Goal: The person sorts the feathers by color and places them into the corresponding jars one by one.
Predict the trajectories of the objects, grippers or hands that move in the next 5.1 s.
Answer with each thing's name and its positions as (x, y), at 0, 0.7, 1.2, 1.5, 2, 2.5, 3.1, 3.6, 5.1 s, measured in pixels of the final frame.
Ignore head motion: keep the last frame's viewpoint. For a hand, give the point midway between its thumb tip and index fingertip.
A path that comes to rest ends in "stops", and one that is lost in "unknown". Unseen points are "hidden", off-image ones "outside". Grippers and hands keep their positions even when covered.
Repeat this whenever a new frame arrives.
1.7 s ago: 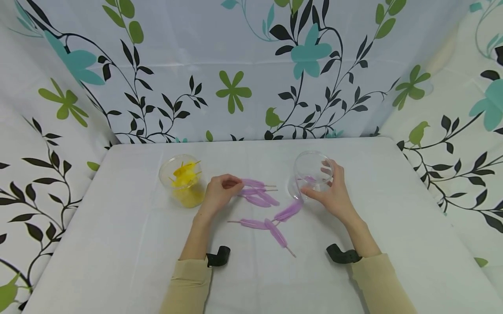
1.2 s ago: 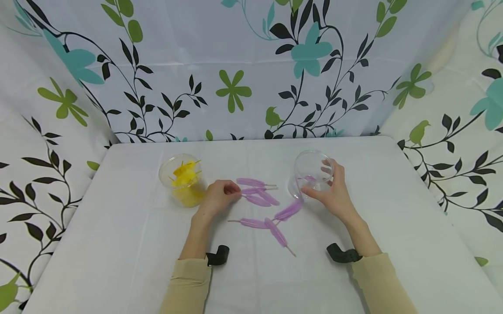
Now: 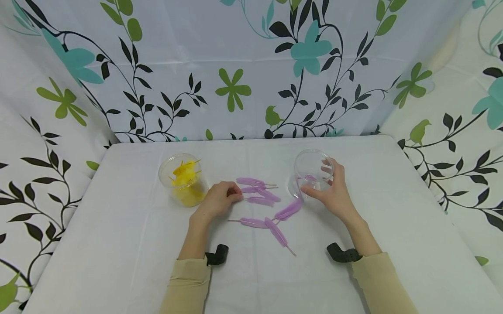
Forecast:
purple feather: (259, 201) (263, 197) (265, 192) (270, 188) (274, 183) (282, 182) (292, 176) (300, 170) hidden
left hand: (238, 197) (242, 192) (244, 186) (247, 182) (253, 178) (257, 174) (262, 171) (275, 166) (279, 170)

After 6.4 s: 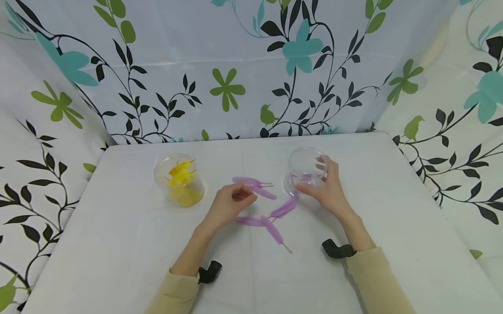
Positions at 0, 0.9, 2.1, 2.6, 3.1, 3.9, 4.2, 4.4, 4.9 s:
purple feather: (249, 222) (250, 221) (255, 208) (272, 195) (286, 173) (304, 172) (306, 175) (308, 176) hidden
left hand: (250, 198) (226, 218) (231, 218) (245, 203) (261, 177) (284, 166) (290, 167) (292, 169) (294, 170)

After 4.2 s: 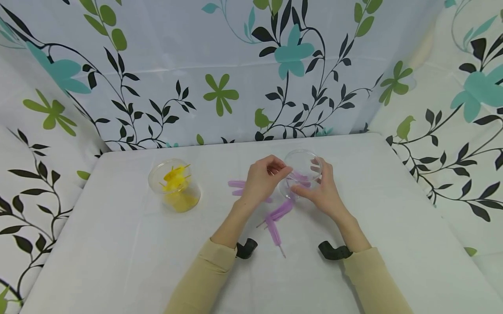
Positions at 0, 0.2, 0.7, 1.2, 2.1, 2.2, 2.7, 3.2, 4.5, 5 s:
left hand: (284, 170) (286, 171) (289, 173) (279, 176) (252, 186) (252, 189) (254, 204) (255, 221) (251, 219) (249, 214)

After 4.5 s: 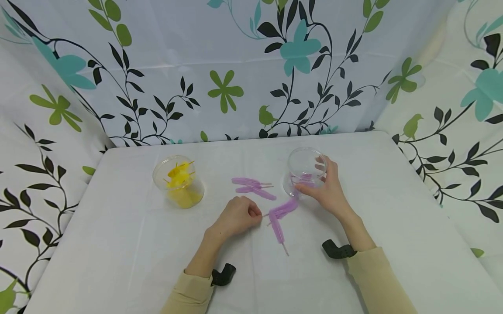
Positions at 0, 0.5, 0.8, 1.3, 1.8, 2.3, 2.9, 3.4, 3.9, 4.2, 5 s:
purple feather: (282, 208) (281, 206) (279, 199) (279, 197) (277, 189) (275, 179) (277, 172) (287, 165) (300, 162) (304, 165) hidden
left hand: (255, 216) (252, 211) (253, 212) (255, 210) (249, 193) (245, 185) (247, 178) (259, 173) (277, 169) (284, 168) (284, 175)

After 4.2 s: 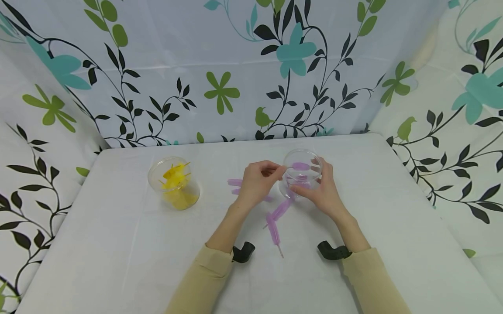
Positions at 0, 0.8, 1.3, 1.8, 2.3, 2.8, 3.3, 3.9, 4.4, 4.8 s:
purple feather: (280, 211) (280, 211) (280, 211) (280, 211) (280, 211) (280, 211) (280, 210) (273, 205) (269, 197) (265, 193)
left hand: (280, 169) (280, 177) (268, 183) (247, 185) (260, 214) (258, 225) (258, 225) (255, 220) (256, 219) (257, 215)

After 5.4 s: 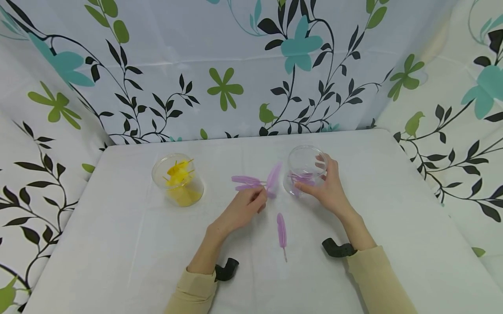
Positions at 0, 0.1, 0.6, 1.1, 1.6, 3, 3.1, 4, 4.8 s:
purple feather: (273, 177) (275, 175) (294, 170) (298, 160) (303, 172) hidden hidden hidden hidden
left hand: (261, 200) (263, 197) (274, 189) (283, 173) (289, 165) (265, 178) (264, 178) (264, 179) (272, 163)

